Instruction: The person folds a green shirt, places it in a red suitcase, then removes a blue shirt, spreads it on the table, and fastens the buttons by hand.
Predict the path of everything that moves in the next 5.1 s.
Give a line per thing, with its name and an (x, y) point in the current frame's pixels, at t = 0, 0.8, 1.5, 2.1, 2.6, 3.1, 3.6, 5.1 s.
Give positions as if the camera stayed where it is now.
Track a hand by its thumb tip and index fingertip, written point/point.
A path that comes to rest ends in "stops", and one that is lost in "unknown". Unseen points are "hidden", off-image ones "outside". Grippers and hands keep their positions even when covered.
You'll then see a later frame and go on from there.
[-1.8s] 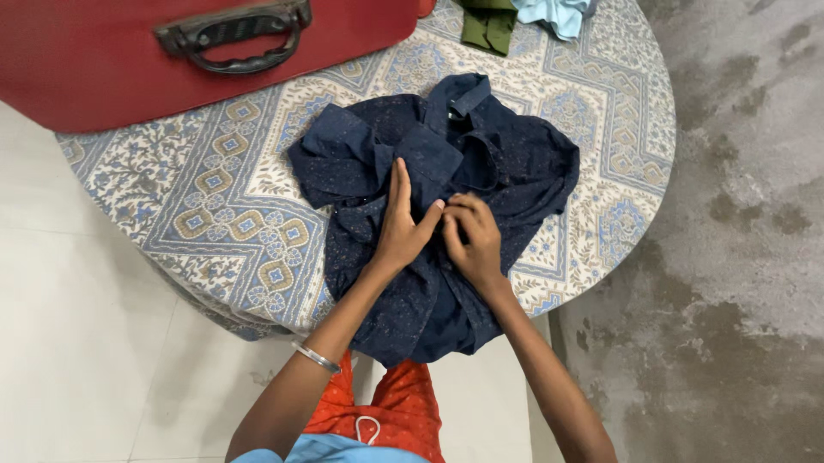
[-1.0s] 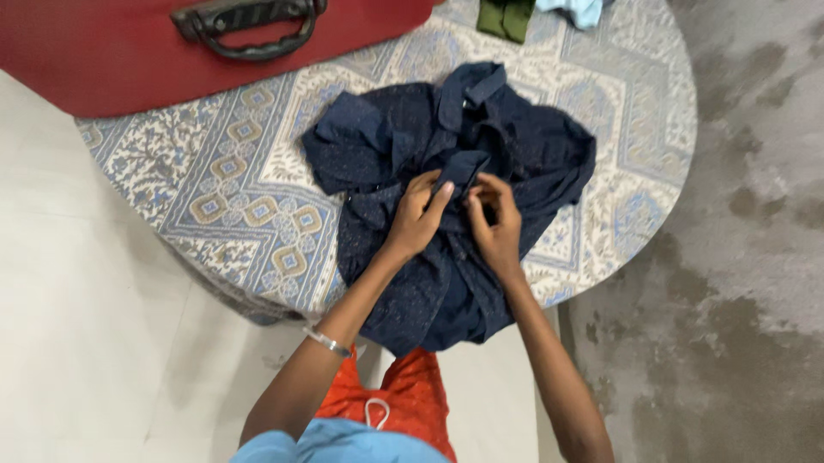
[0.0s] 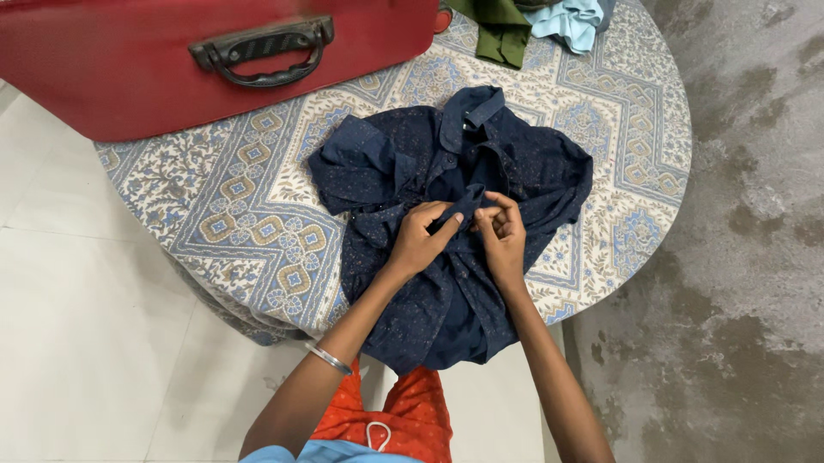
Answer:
left hand: (458, 217)/(460, 210) (471, 229)/(458, 211) (460, 223)/(453, 209) (452, 228)/(453, 214) (452, 230)/(456, 216) (453, 224)/(451, 211) (452, 227)/(454, 214) (338, 163)/(362, 164)
right hand: (479, 213)/(485, 196) (475, 215)/(472, 203) (471, 220)/(480, 206) (473, 221)/(480, 204) (476, 221)/(485, 200) (470, 226)/(480, 194) (469, 228)/(486, 195) (420, 256)/(423, 244)

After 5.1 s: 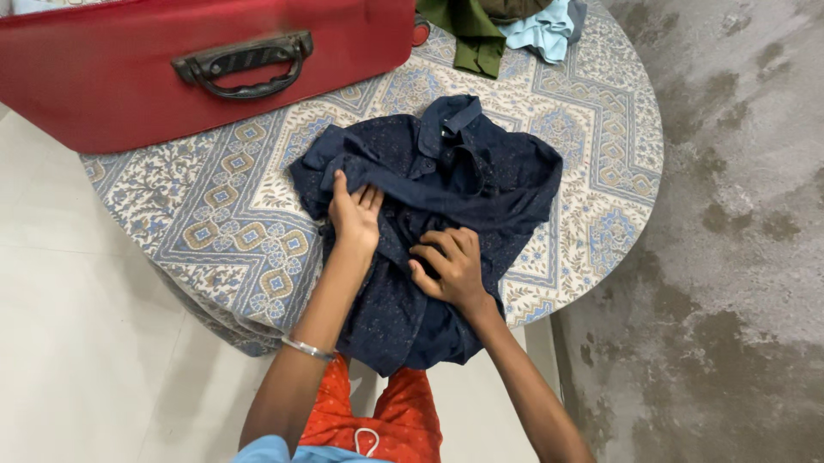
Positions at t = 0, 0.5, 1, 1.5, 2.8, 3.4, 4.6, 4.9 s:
left hand: (338, 173)/(360, 175) (539, 295)/(549, 283) (428, 236)/(429, 232) (427, 236)/(428, 232) (422, 230)/(420, 243) stops
right hand: (414, 258)/(417, 247) (423, 244)/(437, 211) (433, 241)/(465, 200) (435, 242)/(453, 206) (441, 289)/(436, 305) (462, 221)/(478, 199) (458, 226)/(474, 205) (456, 228)/(474, 205)

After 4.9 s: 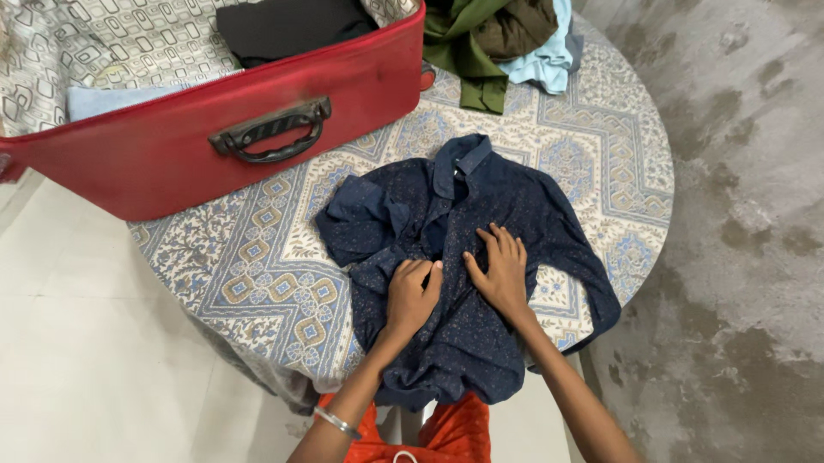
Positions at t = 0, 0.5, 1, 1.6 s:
navy blue speckled shirt: (445, 268) (453, 261) (459, 252) (473, 248)
left hand: (440, 265)/(432, 278) (450, 216)/(445, 206) (451, 185)/(437, 166) (492, 289)/(487, 280)

